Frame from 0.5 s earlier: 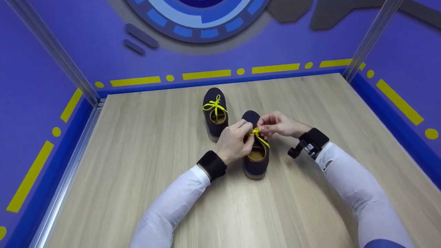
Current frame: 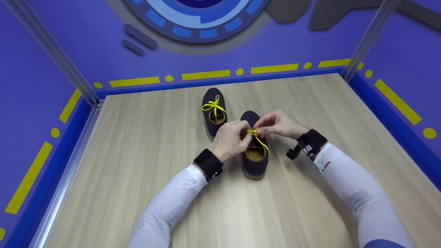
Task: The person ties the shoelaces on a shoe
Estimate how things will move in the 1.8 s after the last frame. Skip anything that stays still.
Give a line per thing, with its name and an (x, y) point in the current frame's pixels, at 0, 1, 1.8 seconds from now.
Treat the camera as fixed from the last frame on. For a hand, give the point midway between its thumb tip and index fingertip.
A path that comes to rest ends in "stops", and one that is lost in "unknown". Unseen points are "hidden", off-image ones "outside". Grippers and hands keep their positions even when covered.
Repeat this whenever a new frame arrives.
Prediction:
right hand: (259, 132) (265, 138) unknown

